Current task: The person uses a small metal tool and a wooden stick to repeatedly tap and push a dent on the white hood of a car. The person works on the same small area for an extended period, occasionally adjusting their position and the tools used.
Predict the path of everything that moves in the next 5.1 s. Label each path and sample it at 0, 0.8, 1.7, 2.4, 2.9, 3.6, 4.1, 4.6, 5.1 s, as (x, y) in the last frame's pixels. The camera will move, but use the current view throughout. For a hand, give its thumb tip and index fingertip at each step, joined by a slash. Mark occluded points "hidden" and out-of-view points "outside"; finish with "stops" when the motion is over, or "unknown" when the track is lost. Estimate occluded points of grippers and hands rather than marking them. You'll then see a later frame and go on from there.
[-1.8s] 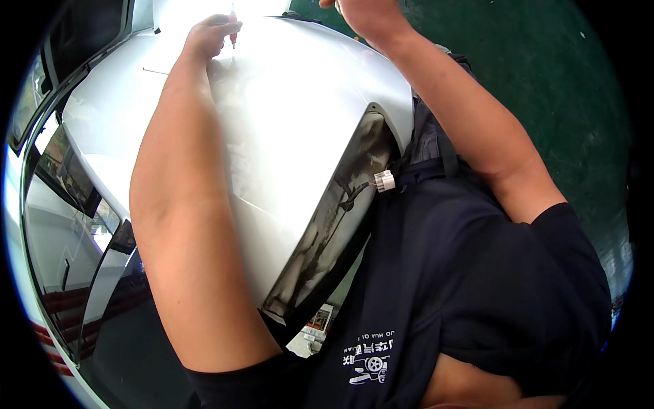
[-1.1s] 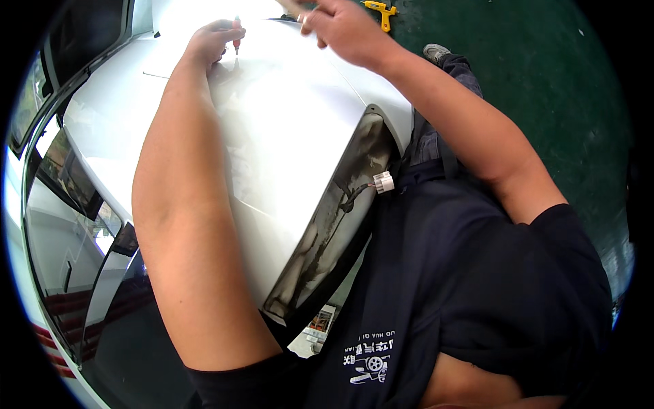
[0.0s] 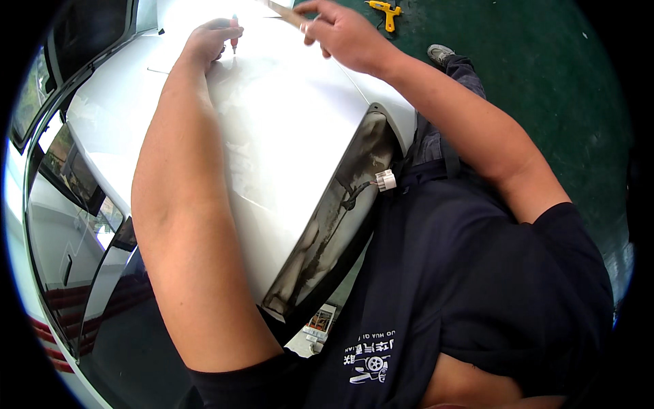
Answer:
flat wooden stick: (288, 15) (305, 4) hidden hidden hidden (311, 7) (305, 7) (305, 21) hidden
right hand: (305, 23)/(303, 20) (308, 2)/outside outside outside outside (304, 20)/(301, 13) (311, 7)/outside (307, 6)/outside outside

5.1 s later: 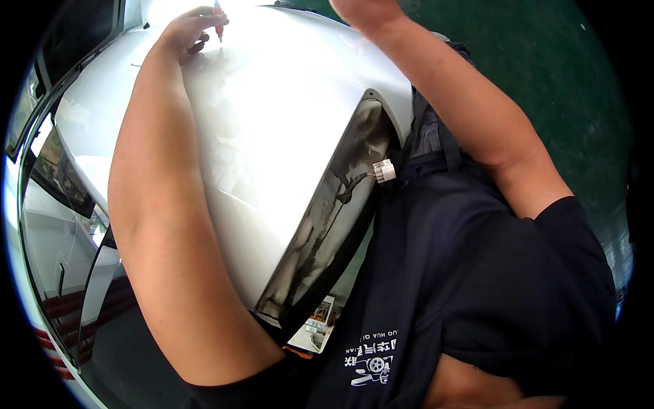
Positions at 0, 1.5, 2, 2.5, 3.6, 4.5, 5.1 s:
right hand: outside outside (290, 14)/(284, 6) outside outside (292, 2)/outside outside

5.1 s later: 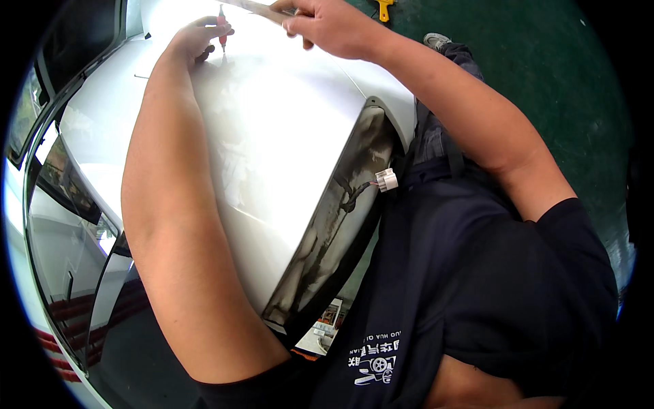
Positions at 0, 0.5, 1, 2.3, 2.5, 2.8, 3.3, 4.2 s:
red metal tap-down punch: (222, 34) (226, 30) (222, 32) (222, 34) (201, 31) (212, 38) (212, 32) (221, 35)
flat wooden stick: (269, 13) (277, 7) (286, 2) (286, 11) hidden hidden hidden (280, 20)
left hand: (231, 23)/(225, 21) (237, 22)/(229, 20) (234, 23)/(225, 21) (235, 26)/(226, 24) (210, 24)/(202, 23) (223, 28)/(214, 27) (220, 23)/(208, 24) (231, 24)/(220, 25)
right hand: (287, 7)/outside (294, 0)/(293, 5) outside (287, 14)/(282, 10) outside outside outside (291, 10)/(283, 4)

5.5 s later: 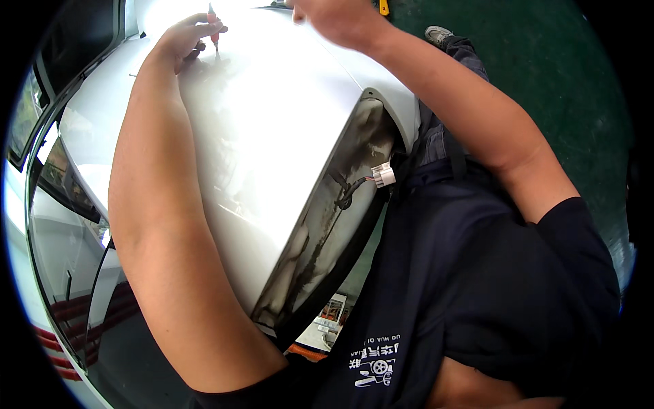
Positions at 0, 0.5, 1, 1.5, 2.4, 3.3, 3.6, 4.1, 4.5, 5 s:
flat wooden stick: hidden hidden (263, 10) outside outside outside outside outside outside outside
right hand: outside outside outside (284, 1)/(283, 3) outside (284, 3)/outside outside outside (283, 2)/outside outside

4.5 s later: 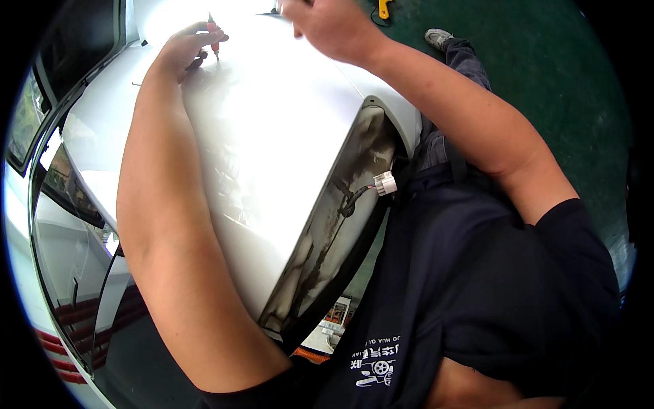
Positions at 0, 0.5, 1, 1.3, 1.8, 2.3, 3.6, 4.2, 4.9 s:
flat wooden stick: (283, 4) (270, 6) (265, 15) (262, 21) hidden hidden hidden hidden hidden
right hand: (282, 13)/outside outside outside outside outside outside outside outside outside

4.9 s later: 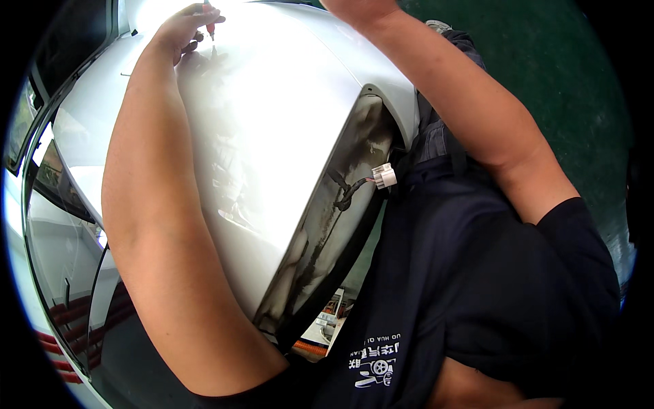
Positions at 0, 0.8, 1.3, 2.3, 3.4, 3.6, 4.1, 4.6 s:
red metal tap-down punch: (209, 21) (204, 27) (210, 24) (210, 18) (209, 24) (210, 23) (168, 13) (198, 6)
left hand: (221, 12)/(214, 14) (214, 16)/(212, 21) (222, 12)/(217, 14) (219, 9)/(215, 11) (220, 12)/(215, 14) (223, 9)/(220, 13) (181, 4)/(181, 10) outside/(204, 2)
right hand: outside (274, 5)/outside outside outside outside outside outside (347, 25)/(338, 4)

